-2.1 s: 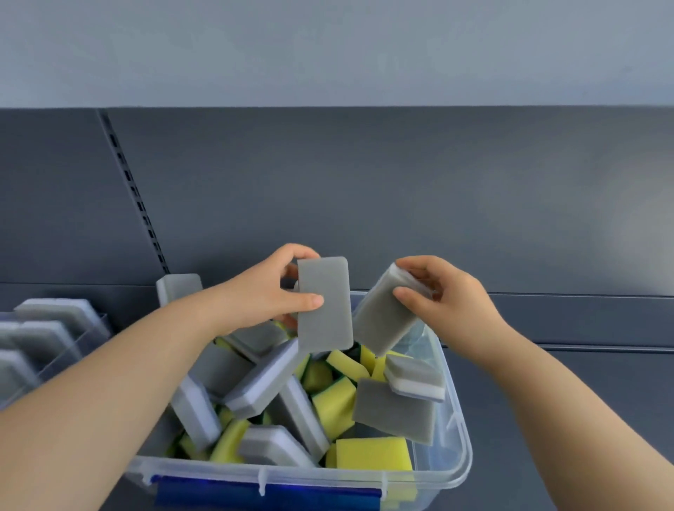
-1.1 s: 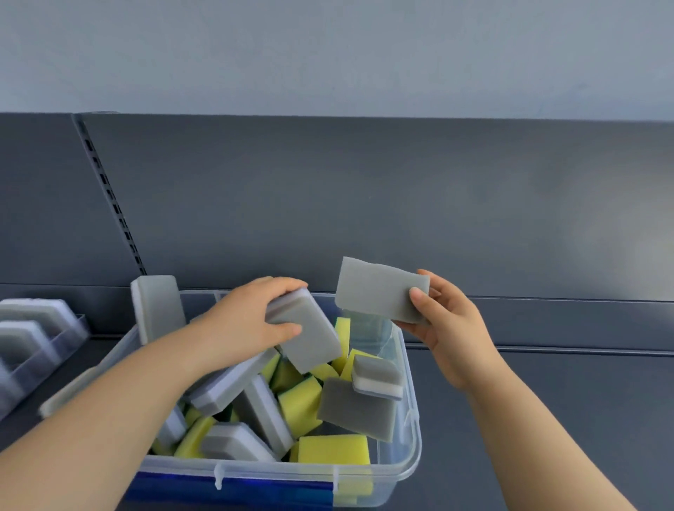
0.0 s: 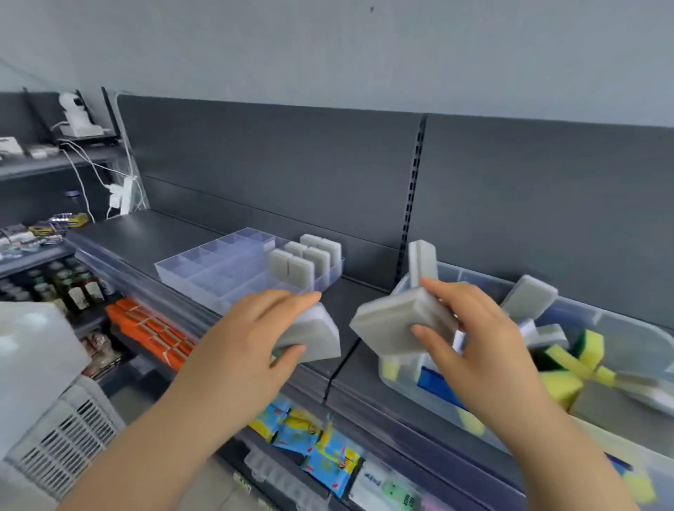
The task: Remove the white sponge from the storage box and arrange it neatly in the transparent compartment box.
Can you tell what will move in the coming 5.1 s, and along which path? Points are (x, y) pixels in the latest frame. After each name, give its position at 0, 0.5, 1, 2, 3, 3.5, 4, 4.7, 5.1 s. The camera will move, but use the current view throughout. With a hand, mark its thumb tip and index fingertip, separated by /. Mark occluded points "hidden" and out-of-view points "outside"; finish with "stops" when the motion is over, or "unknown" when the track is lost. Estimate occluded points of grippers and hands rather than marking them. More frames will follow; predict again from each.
grey-white sponge: (313, 334) (240, 326) (247, 268) (265, 261) (278, 292) (283, 307) (282, 300) (277, 289) (277, 289)
grey-white sponge: (400, 322) (283, 311) (288, 268) (280, 272) (283, 292) (282, 292) (281, 287) stops
left hand: (299, 352)/(318, 296) (207, 324)/(217, 282) (223, 249)/(229, 223) (229, 232)/(241, 214) (252, 261)/(270, 245) (263, 275)/(282, 260) (257, 269)/(276, 253) (248, 325)/(265, 312) (286, 448)/(317, 432)
right hand: (416, 329)/(415, 281) (281, 308)/(275, 278) (286, 258)/(285, 241) (275, 258)/(278, 243) (277, 278)/(278, 262) (277, 277)/(278, 260) (271, 275)/(280, 256) (263, 342)/(282, 328) outside/(333, 493)

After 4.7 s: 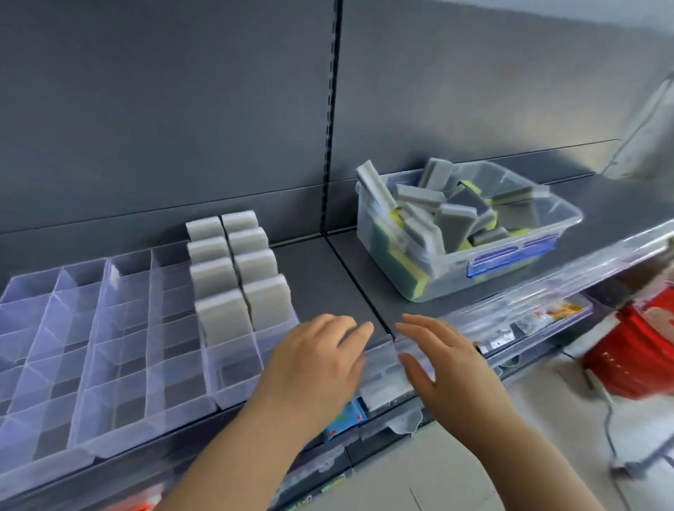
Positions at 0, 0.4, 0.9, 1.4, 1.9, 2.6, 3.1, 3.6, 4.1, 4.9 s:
grey-white sponge: (455, 225) (455, 225) (455, 225) hidden hidden (452, 206) (472, 170) (488, 169) (499, 145) (485, 164)
grey-white sponge: (520, 195) (520, 195) (520, 195) (520, 195) (509, 186) (499, 201) (514, 184) (514, 170) (516, 158) (505, 176)
left hand: (355, 363)/(363, 331) (590, 380)/(589, 346) (560, 230)/(567, 205) (517, 202)/(520, 181) (503, 205)/(500, 182) (471, 203)/(467, 166) (491, 157)/(472, 139) (511, 170)/(485, 143) (533, 152)/(497, 146) (494, 157)/(482, 129)
right hand: (401, 358)/(395, 327) (662, 397)/(640, 359) (609, 239)/(596, 218) (551, 190)/(541, 171) (533, 185)/(521, 171) (523, 199)/(503, 179) (526, 172)/(526, 155) (529, 165)/(533, 142) (538, 151)/(533, 139) (522, 167)/(519, 147)

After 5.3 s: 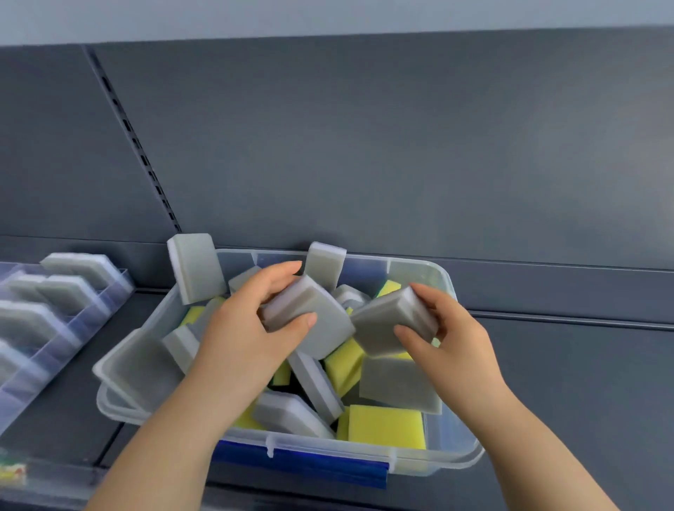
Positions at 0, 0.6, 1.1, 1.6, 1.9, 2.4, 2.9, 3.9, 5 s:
grey-white sponge: (310, 316) outside outside outside outside outside outside outside outside
grey-white sponge: (393, 320) (142, 423) outside outside outside outside outside outside outside
left hand: (317, 319)/(307, 262) outside outside outside outside outside outside outside outside
right hand: (395, 329)/(404, 285) (133, 476)/(103, 409) outside outside outside outside outside outside outside

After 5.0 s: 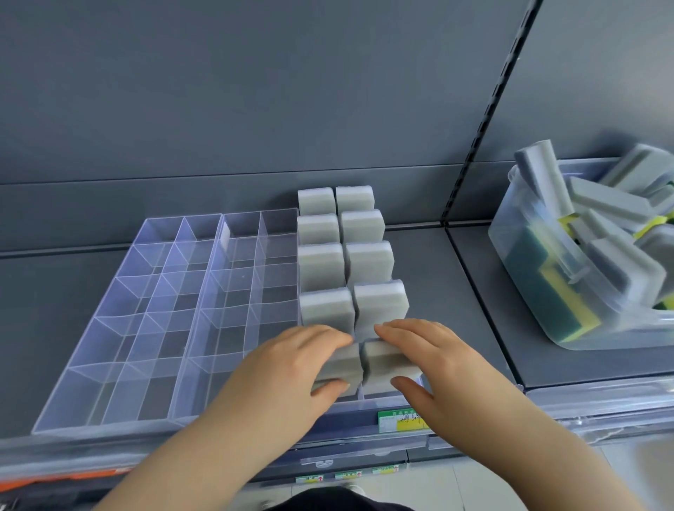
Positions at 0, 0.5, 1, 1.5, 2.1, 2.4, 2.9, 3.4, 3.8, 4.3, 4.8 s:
grey-white sponge: hidden hidden hidden (664, 252) (664, 252) (664, 252) (664, 252) (664, 252) (668, 258) (673, 266) outside
left hand: (342, 397)/(351, 348) (340, 402)/(347, 355) outside outside outside outside outside outside outside outside outside
right hand: (386, 370)/(365, 318) (371, 401)/(369, 335) outside outside outside outside outside outside outside outside outside

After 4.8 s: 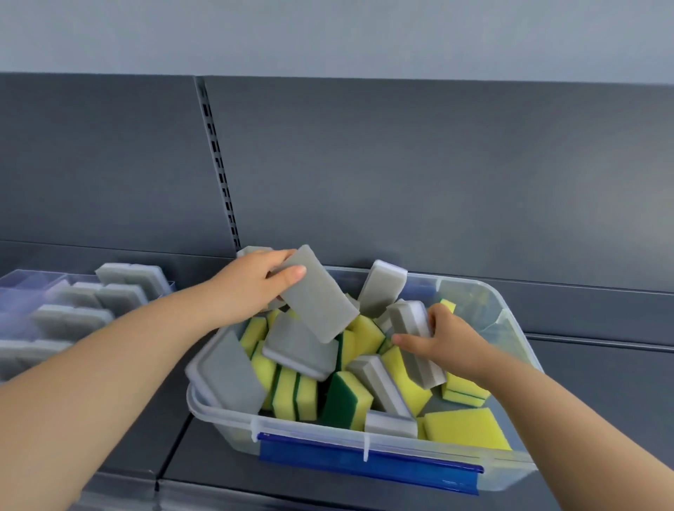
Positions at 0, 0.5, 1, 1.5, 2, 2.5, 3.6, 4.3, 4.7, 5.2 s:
grey-white sponge: (418, 343) (410, 360) (410, 352) (394, 335) (419, 394) (418, 372) (412, 323) outside outside outside
grey-white sponge: (315, 293) (323, 332) (334, 345) (325, 290) (330, 316) (337, 327) (345, 316) outside outside outside
left hand: (303, 267)/(313, 267) (314, 319)/(320, 277) (324, 375)/(353, 324) (333, 282)/(317, 261) (341, 306)/(329, 286) (352, 313)/(353, 288) (359, 308)/(376, 262) outside outside outside
right hand: (390, 335)/(420, 326) (391, 350)/(422, 343) (387, 366)/(425, 312) (400, 361)/(409, 327) (422, 358)/(426, 356) (415, 340)/(421, 340) (419, 307)/(407, 263) outside outside outside

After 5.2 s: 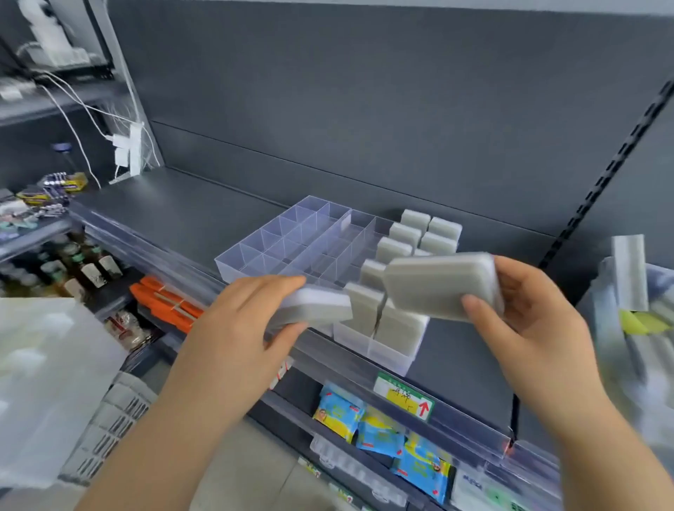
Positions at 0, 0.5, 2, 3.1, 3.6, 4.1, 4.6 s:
grey-white sponge: (442, 286) (386, 170) (376, 213) (379, 212) (379, 213) (377, 210) (370, 197)
grey-white sponge: (313, 306) (270, 198) (297, 166) (357, 194) (357, 206) (356, 204) (346, 191)
left hand: (299, 327)/(297, 281) (258, 214)/(259, 183) (292, 176)/(299, 152) (364, 189)/(376, 181) (359, 206)/(372, 201) (360, 204)/(372, 195) (338, 225)/(343, 217)
right hand: (466, 302)/(475, 262) (402, 174)/(405, 144) (385, 210)/(384, 198) (387, 207)/(387, 202) (388, 209)/(387, 205) (386, 205)/(385, 198) (378, 209)/(380, 199)

